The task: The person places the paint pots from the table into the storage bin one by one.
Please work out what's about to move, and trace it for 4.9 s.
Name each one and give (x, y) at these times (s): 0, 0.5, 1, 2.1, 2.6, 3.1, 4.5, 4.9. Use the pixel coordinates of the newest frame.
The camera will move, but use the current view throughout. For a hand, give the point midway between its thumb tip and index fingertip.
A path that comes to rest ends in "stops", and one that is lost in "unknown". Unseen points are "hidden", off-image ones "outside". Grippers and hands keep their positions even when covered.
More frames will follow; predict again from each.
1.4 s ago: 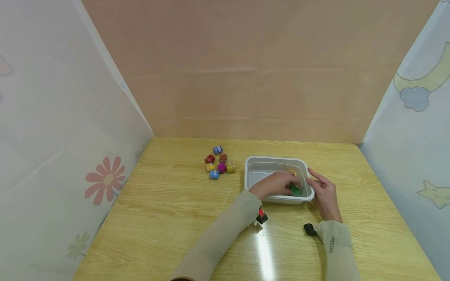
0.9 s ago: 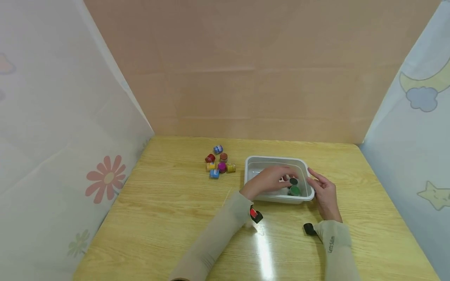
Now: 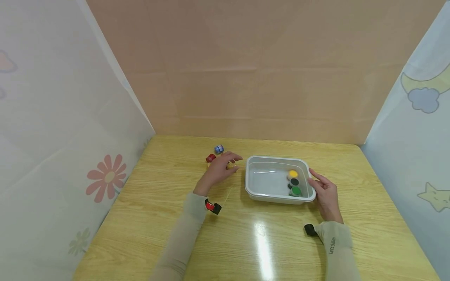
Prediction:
light blue paint pot: (215, 174) (215, 174) (215, 174) (216, 174) (219, 171) (228, 167) (272, 170) (278, 168)
left hand: (244, 165) (222, 171) (217, 175) (219, 175) (222, 171) (232, 168) (278, 169) (285, 169)

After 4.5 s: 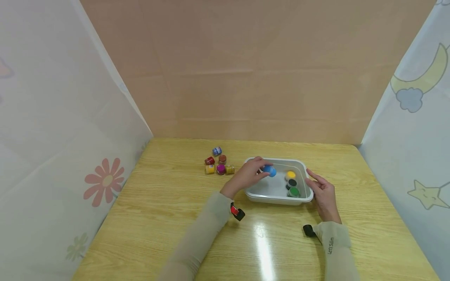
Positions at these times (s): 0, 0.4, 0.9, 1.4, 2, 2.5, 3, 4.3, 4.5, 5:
light blue paint pot: (270, 171) (276, 169) (278, 172) (280, 174) stops
left hand: (276, 171) (283, 170) (286, 172) (287, 175) (286, 176) (287, 176) (286, 175) (267, 164) (254, 162) (230, 163)

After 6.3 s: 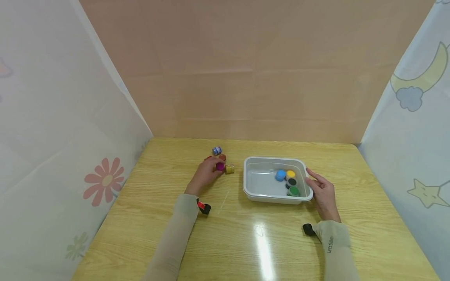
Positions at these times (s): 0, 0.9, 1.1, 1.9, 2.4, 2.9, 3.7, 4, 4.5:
magenta paint pot: (220, 167) (220, 160) (222, 160) (225, 162) (228, 162) (236, 164) (258, 169) (263, 169) (270, 170)
left hand: (226, 169) (228, 161) (229, 161) (233, 164) (237, 163) (245, 165) (266, 171) (271, 170) (279, 172)

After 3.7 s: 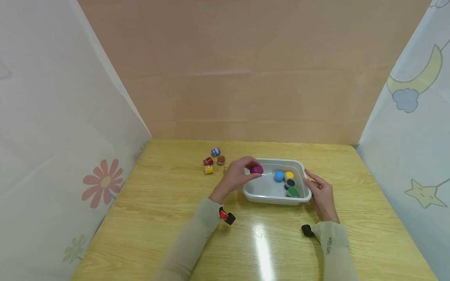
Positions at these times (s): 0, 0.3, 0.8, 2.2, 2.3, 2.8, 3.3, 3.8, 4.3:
magenta paint pot: (257, 170) (262, 169) (269, 170) (279, 179) (280, 180) stops
left hand: (265, 172) (270, 171) (278, 173) (289, 183) stops

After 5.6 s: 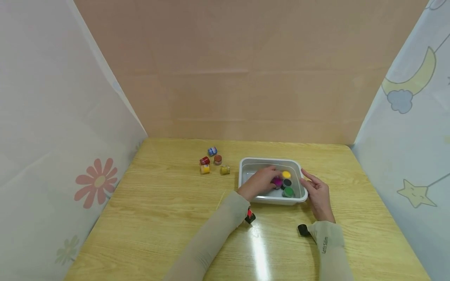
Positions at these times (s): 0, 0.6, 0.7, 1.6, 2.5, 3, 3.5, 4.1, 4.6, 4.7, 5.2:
gold paint pot: (225, 169) (225, 169) (225, 169) (225, 169) (225, 170) (225, 170) (226, 170) (224, 165) (229, 160) (230, 161) (240, 161)
left hand: (285, 185) (285, 185) (285, 184) (267, 170) (235, 168) (233, 170) (233, 172) (232, 166) (238, 161) (239, 161) (248, 162)

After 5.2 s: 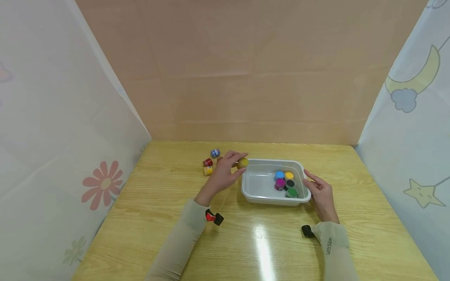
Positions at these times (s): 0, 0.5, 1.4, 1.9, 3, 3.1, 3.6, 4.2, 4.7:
gold paint pot: (243, 162) (247, 167) (265, 178) (274, 182) (282, 188) stops
left hand: (251, 163) (256, 169) (274, 181) (282, 186) (289, 193) stops

